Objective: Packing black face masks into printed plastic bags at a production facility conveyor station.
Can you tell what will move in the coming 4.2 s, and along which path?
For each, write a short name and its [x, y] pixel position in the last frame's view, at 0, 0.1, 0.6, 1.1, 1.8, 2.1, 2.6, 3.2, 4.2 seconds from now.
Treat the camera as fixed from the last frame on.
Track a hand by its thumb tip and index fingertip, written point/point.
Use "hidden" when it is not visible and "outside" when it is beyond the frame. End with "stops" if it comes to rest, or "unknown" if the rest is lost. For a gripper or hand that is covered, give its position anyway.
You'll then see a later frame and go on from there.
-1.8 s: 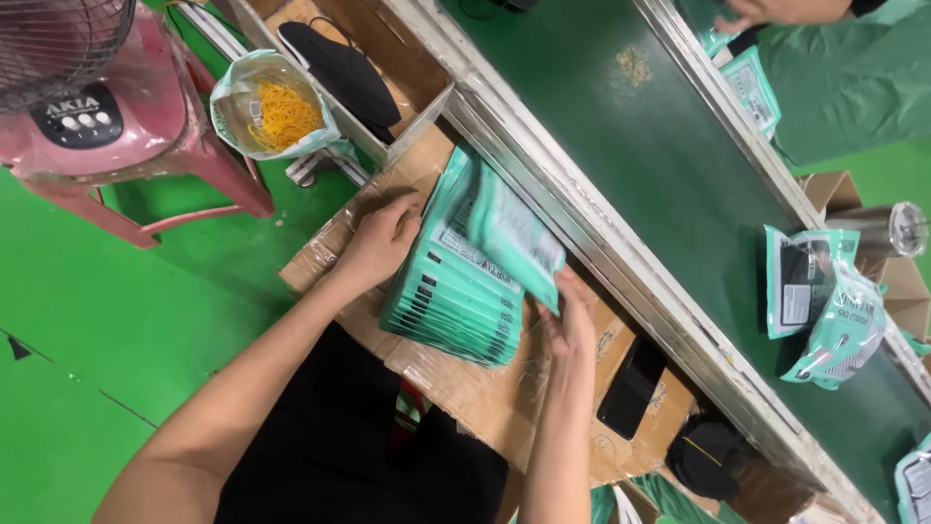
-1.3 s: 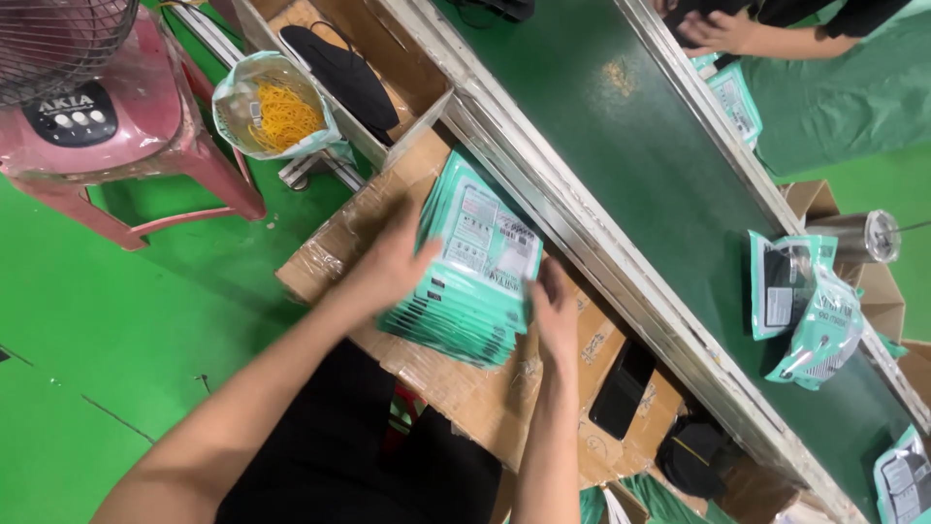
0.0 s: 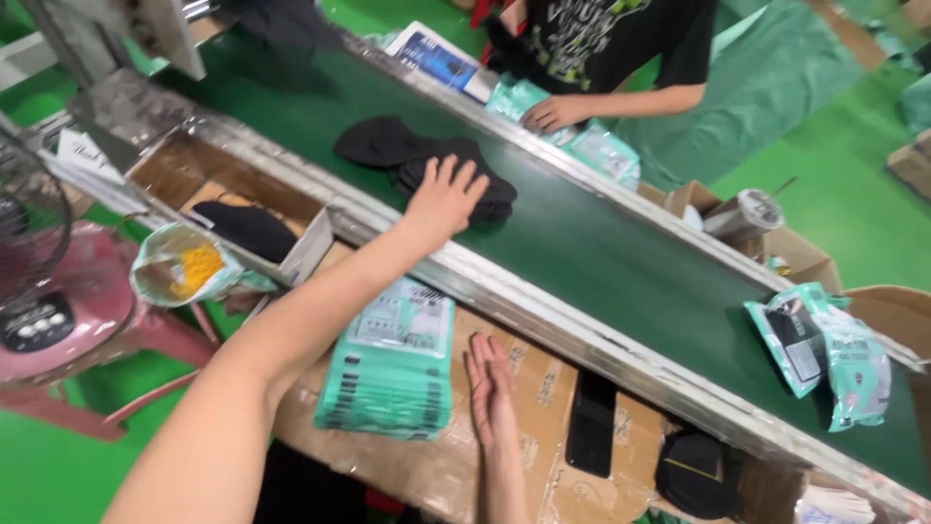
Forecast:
teal printed plastic bag: [404, 320] [404, 320] [404, 320] [404, 320] [404, 320] [404, 320] [409, 310] [442, 341] [483, 355]
stack of black face masks: [463, 182] [459, 185] [493, 190] [575, 396] [540, 448] [556, 432] [524, 401] [463, 423] [515, 352]
left hand: [463, 222]/[482, 176] [492, 242]/[517, 188] [462, 216]/[488, 178] [541, 374]/[571, 356] [526, 460]/[531, 386] [548, 445]/[535, 372] [408, 356]/[408, 352] [447, 365]/[452, 355] [510, 463]/[516, 444]
right hand: [494, 359]/[489, 338] [491, 361]/[487, 341] [501, 363]/[498, 338] [578, 416]/[641, 376] [531, 457]/[588, 415] [566, 464]/[578, 440] [554, 404]/[550, 390] [480, 408]/[497, 410] [523, 423]/[513, 413]

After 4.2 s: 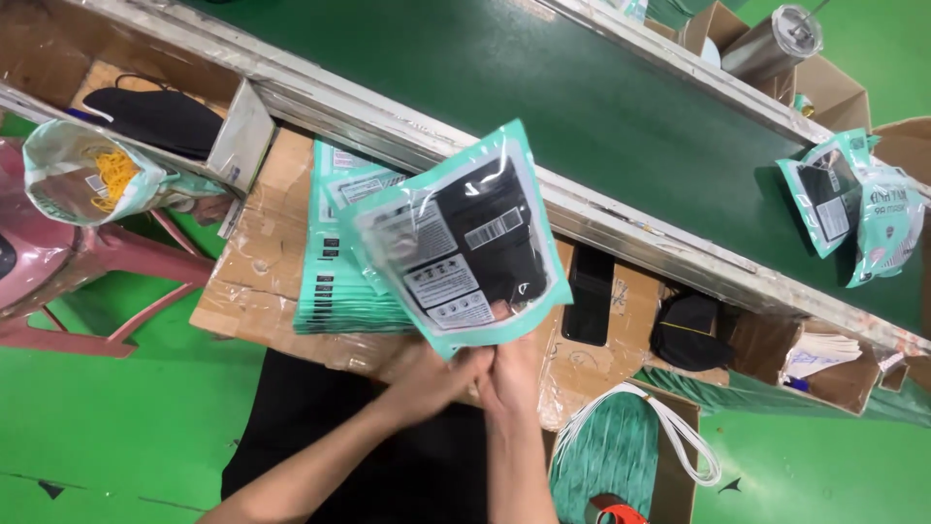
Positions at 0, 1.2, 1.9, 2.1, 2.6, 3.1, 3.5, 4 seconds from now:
teal printed plastic bag: [458, 240] [495, 365] [506, 361] [457, 371] [637, 215] [668, 172] stops
stack of black face masks: [492, 233] [481, 383] [484, 378] [532, 327] [650, 204] [679, 166] stops
left hand: [487, 350]/[493, 331] [466, 360]/[465, 345] [482, 374]/[480, 356] [488, 393]/[479, 379] [371, 267]/[342, 201] [311, 209]/[296, 181] [304, 191]/[293, 160] [295, 192]/[284, 163]
right hand: [500, 308]/[489, 299] [538, 352]/[534, 350] [511, 364]/[514, 351] [507, 391]/[512, 373] [656, 281]/[648, 259] [441, 237]/[438, 224] [427, 233]/[422, 212] [423, 235]/[413, 213]

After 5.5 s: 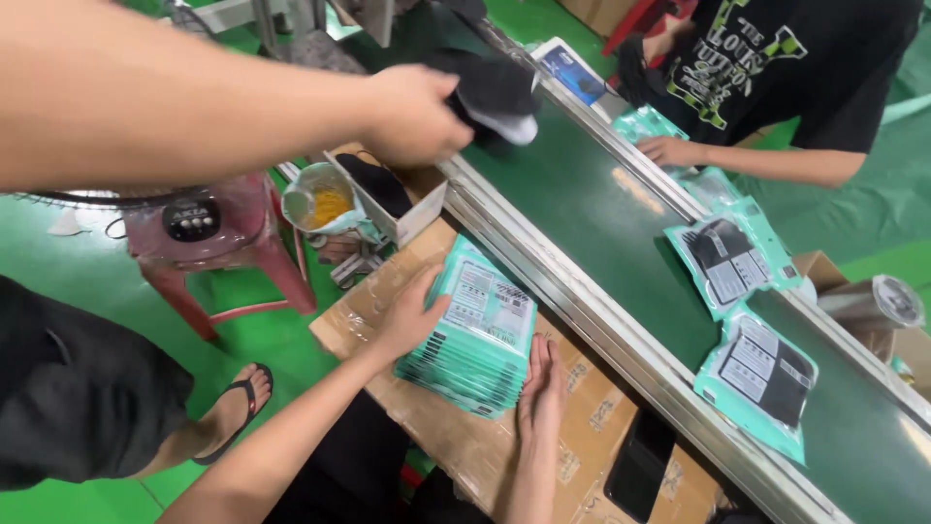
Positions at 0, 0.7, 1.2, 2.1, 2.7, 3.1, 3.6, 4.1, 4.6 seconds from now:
teal printed plastic bag: [487, 306] [502, 320] stops
black face mask with white lining: [498, 102] [498, 102] [610, 239] [601, 349] [610, 370] [617, 377] [562, 160] [577, 151] hidden
stack of black face masks: hidden [604, 216] [604, 216] [604, 216] [604, 216] [604, 216] [604, 216] [604, 216] [663, 281]
left hand: [445, 297]/[440, 265] [505, 235]/[522, 223] [599, 256]/[599, 254] [597, 354]/[610, 349] [567, 347]/[578, 339] [600, 394]/[600, 372] [544, 148]/[574, 124] [559, 154]/[573, 140] [624, 263]/[643, 253]
right hand: [557, 357]/[545, 340] [568, 384]/[552, 355] [568, 387]/[554, 357] [609, 403]/[629, 381] [637, 425]/[652, 404] [617, 425]/[631, 404] [585, 443]/[596, 419] [523, 436]/[525, 415] [637, 461]/[679, 443]

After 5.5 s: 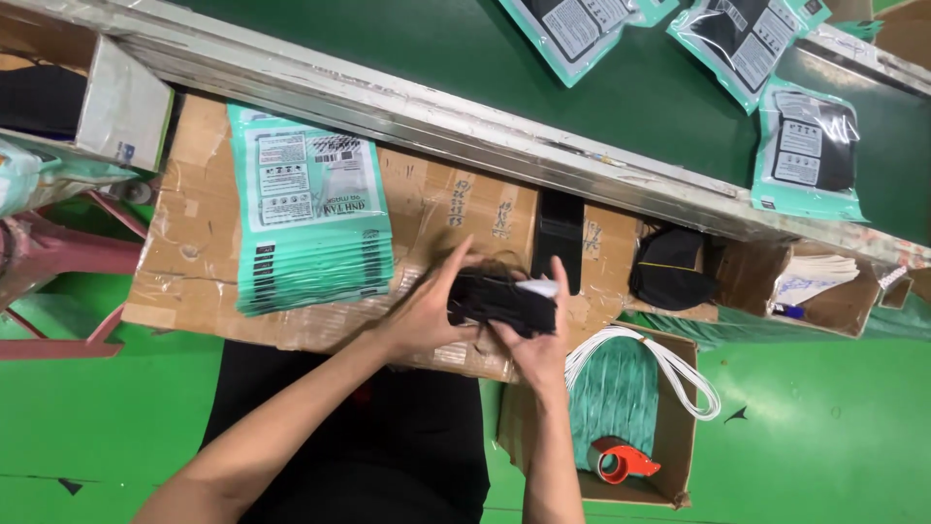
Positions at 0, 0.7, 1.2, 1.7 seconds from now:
teal printed plastic bag: [310, 180] [310, 180] [288, 185] [323, 184]
stack of black face masks: [502, 300] [505, 292] [495, 268] [372, 271]
left hand: [485, 340]/[469, 233] [480, 312]/[472, 245] [318, 250]/[316, 236] [346, 263]/[358, 215]
right hand: [484, 321]/[537, 267] [504, 317]/[524, 277] [525, 279]/[536, 262] [398, 243]/[418, 211]

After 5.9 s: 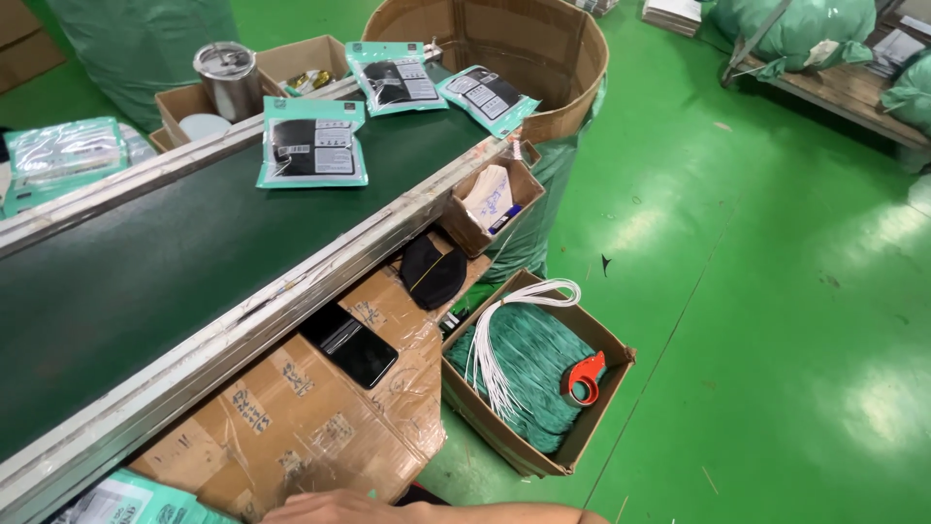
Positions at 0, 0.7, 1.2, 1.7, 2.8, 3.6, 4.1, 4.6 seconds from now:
teal printed plastic bag: hidden [326, 374] [279, 236] stops
stack of black face masks: hidden [316, 392] [286, 226] stops
stack of black face masks: hidden outside outside [18, 405] [343, 431] [342, 430] [282, 424] outside
right hand: outside [337, 395]/[339, 374] [325, 447]/[307, 428] [322, 419]/[312, 385] [368, 472]/[353, 374] [389, 406]/[380, 375] [308, 394]/[304, 373] [243, 507]/[251, 496]

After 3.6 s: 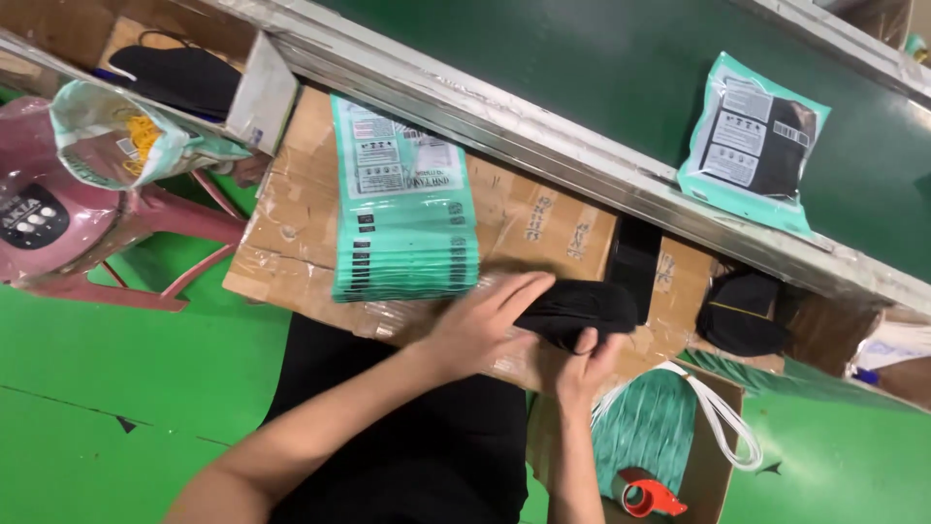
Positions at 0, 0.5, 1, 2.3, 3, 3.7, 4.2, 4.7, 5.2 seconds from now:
teal printed plastic bag: [403, 163] [394, 153] [437, 197] [516, 285] [532, 360] [528, 328] [787, 136] stops
stack of black face masks: [577, 310] [544, 244] [461, 280] [487, 288] [499, 389] [513, 345] hidden hidden hidden
stack of black face masks: hidden hidden hidden outside outside outside outside [552, 113] [573, 297]
left hand: [527, 324]/[531, 265] [394, 194]/[402, 190] [436, 220]/[432, 217] [507, 378]/[524, 348] [468, 333]/[464, 321] [498, 310]/[494, 286] outside [515, 97]/[531, 83] [544, 356]/[540, 243]
right hand: [590, 327]/[613, 302] [575, 250]/[585, 232] [483, 261]/[493, 261] [545, 323]/[567, 311] [616, 326]/[618, 315] [568, 306]/[575, 300] [570, 281]/[599, 249] [588, 300]/[625, 267] [557, 330]/[624, 281]

